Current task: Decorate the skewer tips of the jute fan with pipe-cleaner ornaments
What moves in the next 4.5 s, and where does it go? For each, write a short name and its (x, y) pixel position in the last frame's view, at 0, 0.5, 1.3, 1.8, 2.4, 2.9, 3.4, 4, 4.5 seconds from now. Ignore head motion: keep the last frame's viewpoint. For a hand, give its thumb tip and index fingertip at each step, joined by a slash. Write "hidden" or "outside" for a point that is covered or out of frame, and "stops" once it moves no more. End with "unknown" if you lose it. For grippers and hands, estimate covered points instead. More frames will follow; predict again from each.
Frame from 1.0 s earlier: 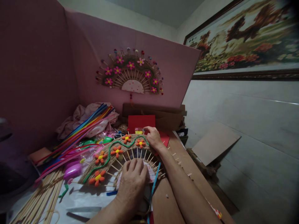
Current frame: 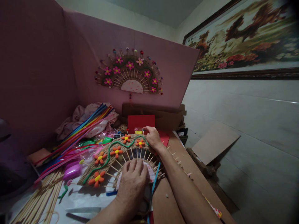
right hand: (149, 134)/(142, 129) (149, 135)/(142, 129) (149, 134)/(142, 129) (148, 134)/(142, 130) (148, 135)/(142, 130) (148, 134)/(142, 130) (148, 135)/(142, 130) (151, 130)/(147, 125) (155, 146)/(153, 149)

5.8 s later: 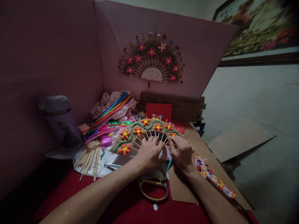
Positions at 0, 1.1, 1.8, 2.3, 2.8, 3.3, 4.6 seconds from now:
jute fan with orange flowers: (149, 137) (130, 137) (130, 136) (129, 138) (130, 139) (132, 140) (133, 140)
left hand: (163, 157)/(165, 145) (141, 154)/(142, 142) (142, 155)/(143, 142) (141, 156)/(142, 143) (141, 158)/(141, 145) (134, 145)/(133, 149) (140, 152)/(137, 158)
right hand: (168, 139)/(167, 139) (160, 149)/(156, 148) (165, 115)/(164, 121) (175, 114)/(170, 122) (182, 130)/(176, 133) (169, 143)/(169, 153) (162, 155)/(167, 164)

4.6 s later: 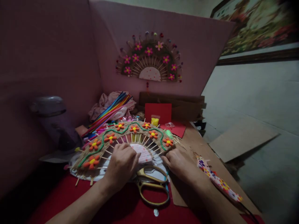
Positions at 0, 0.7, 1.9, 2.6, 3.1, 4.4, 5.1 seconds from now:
left hand: (138, 153)/(135, 161) (137, 157)/(139, 159) (141, 159)/(137, 168) (138, 157)/(137, 166) (140, 158)/(138, 167) (142, 158)/(138, 167) (111, 134)/(114, 135)
right hand: (162, 156)/(167, 165) (154, 157)/(160, 164) (148, 163)/(153, 170) (147, 165)/(154, 172) (146, 167)/(153, 172) (145, 168)/(152, 174) (144, 170)/(151, 175)

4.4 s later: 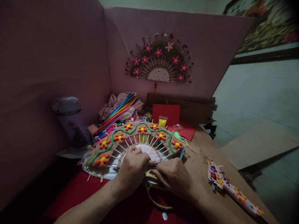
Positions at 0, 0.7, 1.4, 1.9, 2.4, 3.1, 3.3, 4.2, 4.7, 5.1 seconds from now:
jute fan with orange flowers: (139, 142) (139, 142) (139, 143) (137, 143) (134, 143) (134, 145) (135, 146) (139, 152) (138, 154) (138, 154)
left hand: (151, 159)/(147, 167) (121, 133)/(124, 134) (126, 136)/(127, 135) (130, 139)/(133, 138) (132, 144)/(133, 147) (137, 144)/(135, 147) (143, 147)/(137, 149) (148, 154)/(140, 153) stops
right hand: (154, 169)/(161, 175) (153, 171)/(160, 176) (155, 166)/(161, 173) (147, 158)/(156, 164) (121, 113)/(129, 120) (112, 106)/(121, 119) (110, 107)/(121, 122) (110, 110)/(118, 130) (116, 103)/(120, 119) (119, 103)/(123, 119)

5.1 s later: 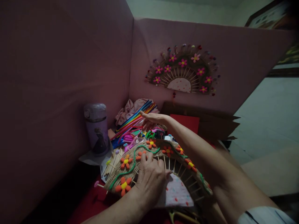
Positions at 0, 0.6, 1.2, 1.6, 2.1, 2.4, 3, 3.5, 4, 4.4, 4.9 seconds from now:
jute fan with orange flowers: (159, 170) (159, 169) (156, 163) (156, 163) (159, 164) (159, 163) (159, 163) (159, 165) (164, 157) stops
light pink pipe cleaner: hidden hidden (172, 110) (221, 160) (228, 188) (225, 189) (226, 190) (225, 191) (223, 191) (224, 195) (225, 195)
hot pink pipe cleaner: hidden hidden (186, 112) (246, 169) (239, 190) (234, 188) (234, 187) (231, 183) (227, 179) (226, 180) (225, 173)
red pipe cleaner: hidden hidden hidden (248, 174) (243, 200) (239, 199) (240, 200) (237, 198) (234, 199) (234, 201) (232, 197)
left hand: (171, 170)/(161, 168) (168, 169)/(159, 168) (160, 158)/(153, 159) (161, 159)/(153, 160) (163, 160)/(154, 163) (161, 159)/(153, 162) (161, 159)/(154, 162) (162, 158)/(155, 162) (166, 149)/(159, 152) (164, 151)/(157, 154) (164, 155)/(158, 157)
right hand: (141, 110)/(142, 127) (138, 110)/(143, 125) (209, 97)/(184, 110) (254, 137)/(224, 143) (233, 153)/(223, 165) (226, 154)/(220, 165) (227, 154)/(220, 165) (224, 156)/(218, 165) (221, 155)/(218, 165) (220, 158)/(217, 168) (222, 159)/(217, 171)

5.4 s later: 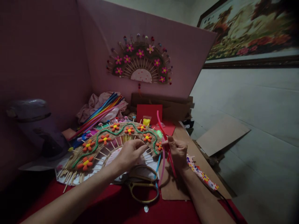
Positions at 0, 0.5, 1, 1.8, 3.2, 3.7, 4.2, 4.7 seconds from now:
light pink pipe cleaner: (164, 163) (156, 159) (151, 157) (146, 156) (147, 156) stops
hot pink pipe cleaner: (166, 142) (166, 143) (162, 138) (148, 143) (150, 151) (150, 153) (167, 139) (173, 154)
red pipe cleaner: (171, 157) (167, 150) (164, 147) (153, 145) (170, 138) (173, 146) hidden hidden
left hand: (148, 146)/(146, 152) (165, 152)/(159, 157) (157, 148)/(153, 153) (151, 143)/(147, 149) (152, 146)/(146, 153) (151, 146)/(147, 152) (152, 145)/(151, 148) (155, 148)/(153, 152)
right hand: (168, 138)/(162, 146) (168, 140)/(160, 143) (162, 139)/(163, 138) (151, 147)/(153, 150) (171, 138)/(172, 139) (148, 156)/(153, 164) (164, 137)/(166, 147) (168, 142)/(171, 148)

